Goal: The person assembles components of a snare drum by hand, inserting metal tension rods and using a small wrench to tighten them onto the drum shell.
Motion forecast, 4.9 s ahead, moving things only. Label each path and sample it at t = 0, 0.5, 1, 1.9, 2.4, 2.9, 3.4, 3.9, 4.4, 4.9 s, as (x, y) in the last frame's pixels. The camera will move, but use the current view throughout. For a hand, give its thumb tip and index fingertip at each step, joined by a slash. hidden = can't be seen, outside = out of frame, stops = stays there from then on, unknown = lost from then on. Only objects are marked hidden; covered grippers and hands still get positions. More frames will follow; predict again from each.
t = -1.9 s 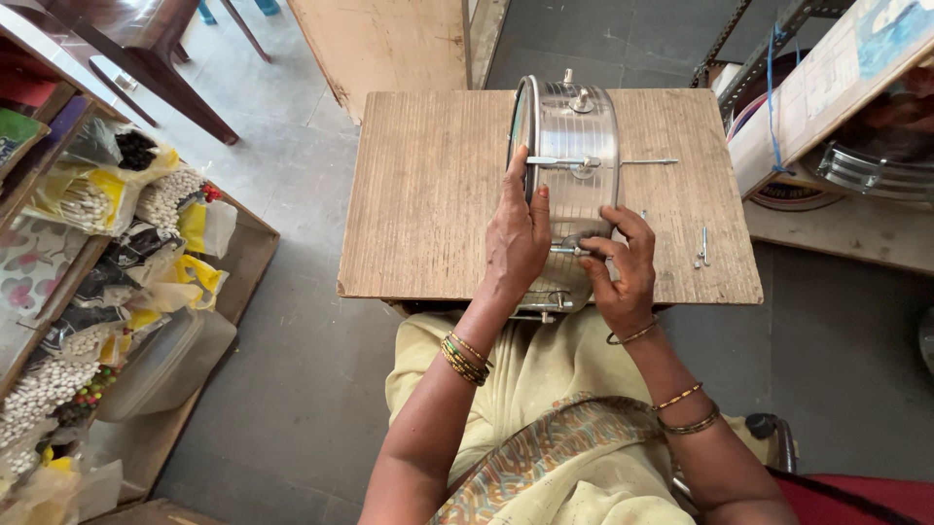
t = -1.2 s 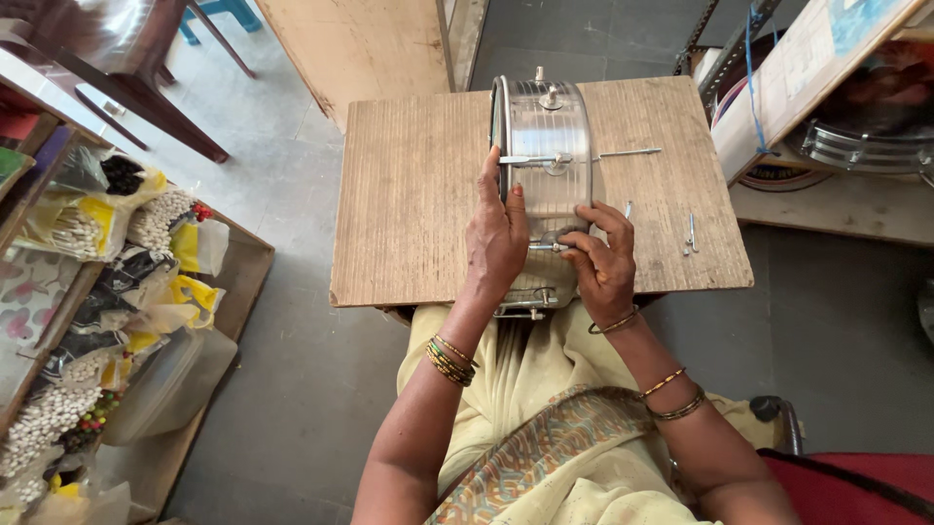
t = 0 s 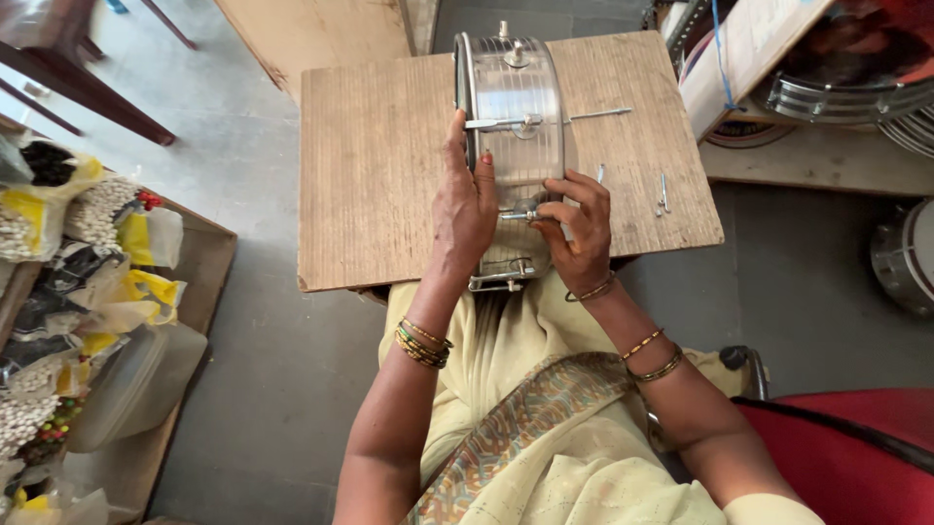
steel snare drum: (511, 160) (509, 156) (508, 156) (512, 162) (498, 166) (506, 187) (491, 198) (483, 159) (512, 136) (522, 135)
left hand: (484, 156)/(455, 110) (480, 163)/(451, 118) (480, 162)/(442, 121) (479, 165)/(458, 125) (453, 135)/(428, 102) (462, 145)/(449, 132) (455, 174)/(438, 143) (447, 149)/(426, 121) (462, 137)/(441, 108) (468, 144)/(447, 115)
right hand: (533, 218)/(543, 209) (530, 226)/(536, 213) (551, 179)/(555, 159) (536, 128)/(537, 117) (522, 169)/(526, 160) (532, 270)/(563, 216) (516, 341)/(567, 264) (507, 298)/(556, 226) (598, 251)/(602, 237) (683, 212)/(680, 189)

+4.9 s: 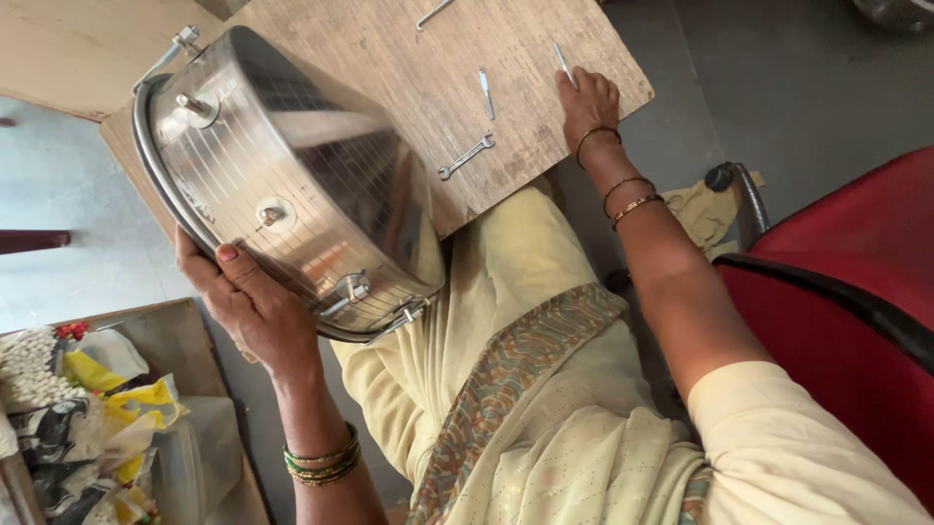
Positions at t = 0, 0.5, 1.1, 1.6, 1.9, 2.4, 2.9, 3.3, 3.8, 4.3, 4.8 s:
steel snare drum: (292, 182) (281, 182) (281, 184) (271, 209) (272, 222) (264, 230) (269, 227) (272, 233) (274, 236) (280, 236) (283, 236)
hooked metal tension rod: (563, 63) (505, 95) (512, 126) (520, 136) (527, 132) (301, 174) (227, 204) (226, 209) (293, 164) (263, 181) (256, 189)
left hand: (219, 249)/(182, 216) (215, 248)/(178, 218) (211, 247)/(177, 218) (212, 246)/(174, 213) (211, 240)/(171, 213) (211, 228)/(162, 202) (215, 219)/(162, 194) (218, 222)/(164, 196) (217, 226)/(163, 200) (221, 236)/(159, 211) (228, 230)/(178, 209)
right hand: (575, 100)/(562, 76) (513, 118)/(510, 97) (519, 109)/(513, 102) (538, 133)/(540, 130) (552, 137)/(545, 133) (325, 153)/(314, 141) (210, 192)/(193, 192) (183, 199)/(172, 196) (308, 154)/(309, 141) (285, 173)/(290, 153) (285, 179)/(279, 157)

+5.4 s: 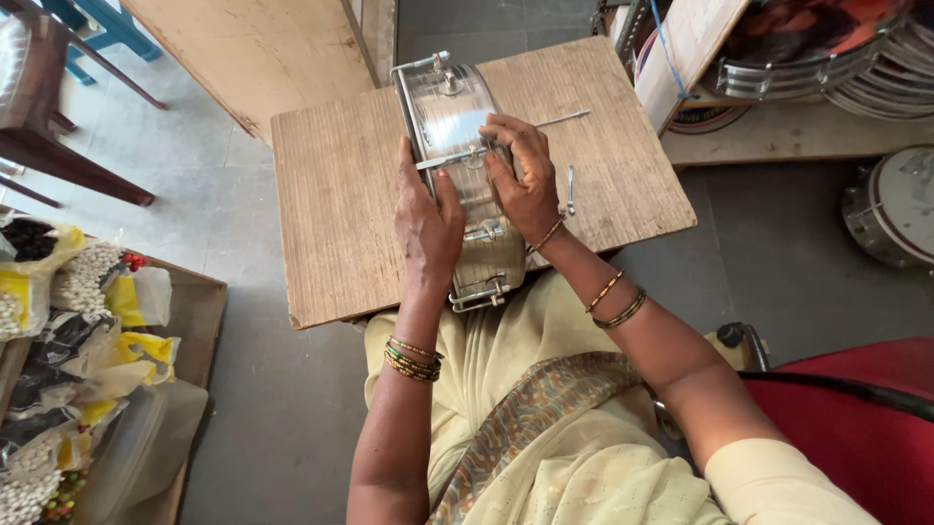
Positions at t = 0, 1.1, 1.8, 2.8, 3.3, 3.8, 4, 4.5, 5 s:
small metal nut: (571, 211) (585, 207) (567, 156) (491, 155) stops
right hand: (490, 157)/(485, 131) (586, 212)/(588, 211) (566, 165)/(565, 155) (490, 163)/(489, 144) (490, 159)/(492, 152) (489, 161)/(494, 153) (487, 162)/(494, 153) (486, 167)/(491, 150) (485, 169)/(491, 150)

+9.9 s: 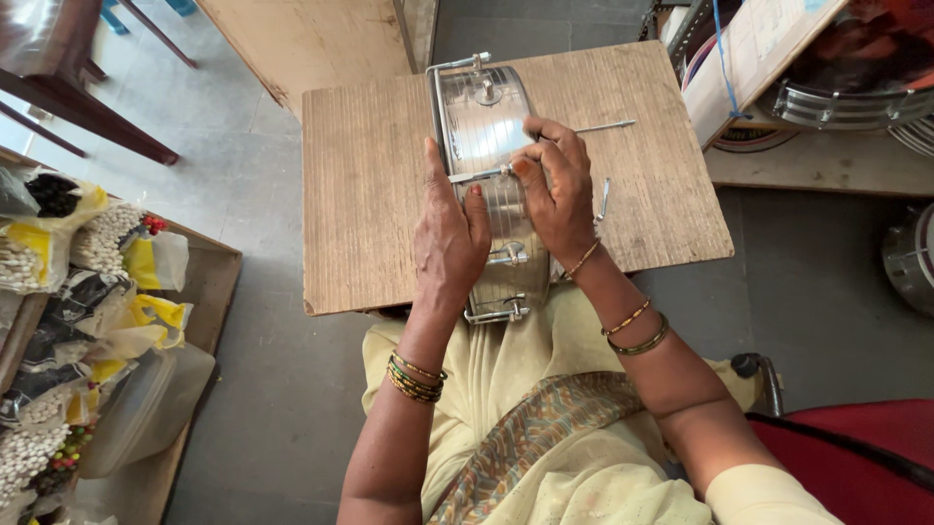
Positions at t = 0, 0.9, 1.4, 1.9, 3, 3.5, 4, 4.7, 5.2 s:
right hand: (515, 162)/(519, 160) (544, 171)/(518, 158) (511, 172)/(513, 159) (509, 175)/(517, 160) (506, 177)/(513, 157) (505, 174)/(508, 165) (504, 173)/(508, 156) (511, 172)/(510, 156) (511, 261)/(519, 250)

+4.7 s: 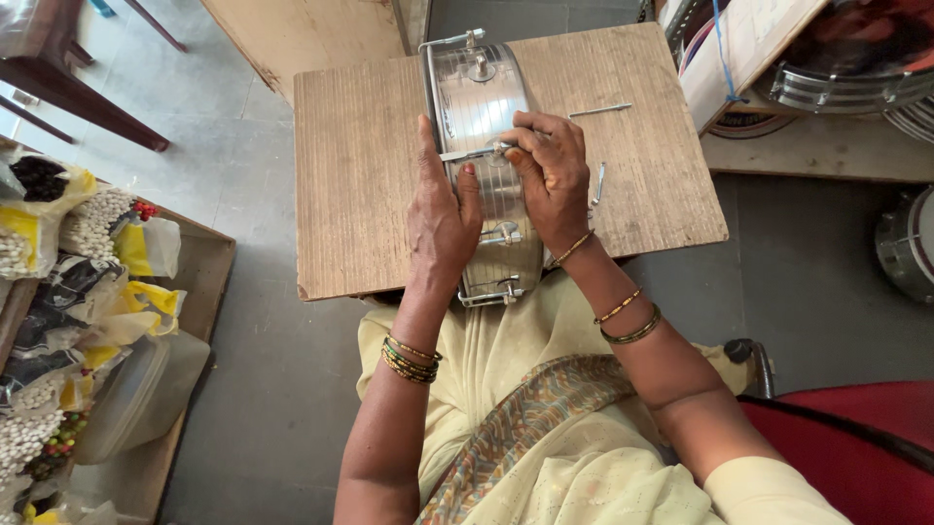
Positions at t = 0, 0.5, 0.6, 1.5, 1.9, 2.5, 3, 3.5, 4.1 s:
steel snare drum: (485, 171) (481, 175) (482, 170) (481, 174) (481, 175) (479, 172) (487, 170) (491, 176) (567, 192)
hooked metal tension rod: (473, 152) (469, 153) (469, 151) (464, 148) (463, 142) (473, 228) (484, 240) (492, 297) hidden
small metal nut: (504, 146) (504, 146) (504, 144) (498, 140) (497, 136) (505, 221) (518, 234) hidden hidden
left hand: (466, 167)/(414, 118) (458, 165)/(415, 117) (456, 168)/(415, 118) (452, 161)/(413, 115) (453, 158)/(412, 111) (442, 88)/(399, 62) (451, 107)/(416, 77) (452, 180)/(424, 134) (524, 228)/(500, 177)
right hand: (507, 152)/(506, 136) (506, 244)/(515, 233) (509, 242)/(514, 231) (507, 232)/(512, 227) (505, 225)/(509, 220) (494, 136)/(501, 128) (510, 143)/(513, 139) (609, 160)/(603, 148) (619, 209)/(625, 201)

